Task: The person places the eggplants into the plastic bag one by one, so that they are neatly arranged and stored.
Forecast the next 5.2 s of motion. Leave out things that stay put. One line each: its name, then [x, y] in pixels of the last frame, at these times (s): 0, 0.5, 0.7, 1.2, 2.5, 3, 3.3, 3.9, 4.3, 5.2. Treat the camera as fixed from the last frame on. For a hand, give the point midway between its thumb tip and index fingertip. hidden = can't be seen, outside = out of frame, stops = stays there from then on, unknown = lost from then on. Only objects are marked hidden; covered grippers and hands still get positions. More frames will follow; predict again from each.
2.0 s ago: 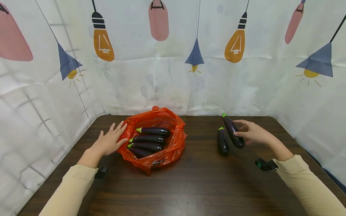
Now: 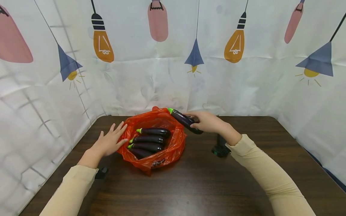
dark purple eggplant with green stem: [185, 121] [174, 120] [169, 118] [158, 115] [152, 122] [154, 123] stops
right hand: [181, 120] [170, 120] [166, 117] [156, 115] [148, 122] [151, 122] [153, 122] [153, 122] [154, 122] [155, 124]

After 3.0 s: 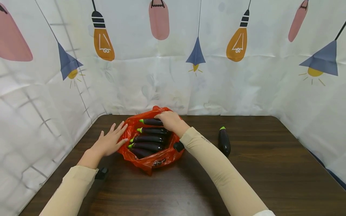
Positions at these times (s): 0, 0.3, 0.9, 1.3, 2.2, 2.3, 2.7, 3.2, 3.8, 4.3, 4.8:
right hand: [152, 121] [153, 122] [154, 121] [154, 122] [156, 124] [156, 123] [156, 120] [157, 118] [162, 116] [173, 117] [188, 120]

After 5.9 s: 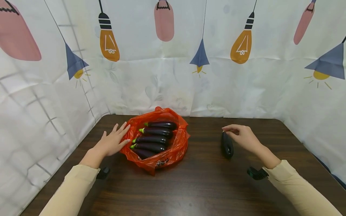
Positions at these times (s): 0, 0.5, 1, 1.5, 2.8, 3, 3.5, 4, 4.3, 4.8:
dark purple eggplant with green stem: [227, 144] [227, 144] [227, 144] [227, 144] [226, 138] [223, 135] [213, 133] [201, 132] [190, 130] [178, 127]
right hand: [221, 132] [226, 137] [224, 139] [223, 140] [223, 135] [220, 134] [211, 132] [197, 131] [187, 129] [174, 127]

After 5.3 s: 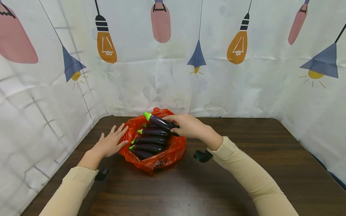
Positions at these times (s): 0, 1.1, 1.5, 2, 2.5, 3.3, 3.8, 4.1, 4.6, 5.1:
dark purple eggplant with green stem: [162, 124] [153, 123] [153, 124] [154, 126] [156, 125] stops
right hand: [161, 125] [152, 124] [153, 124] [155, 124] [156, 124] [156, 123] [156, 123] [157, 122] [157, 120] [166, 120]

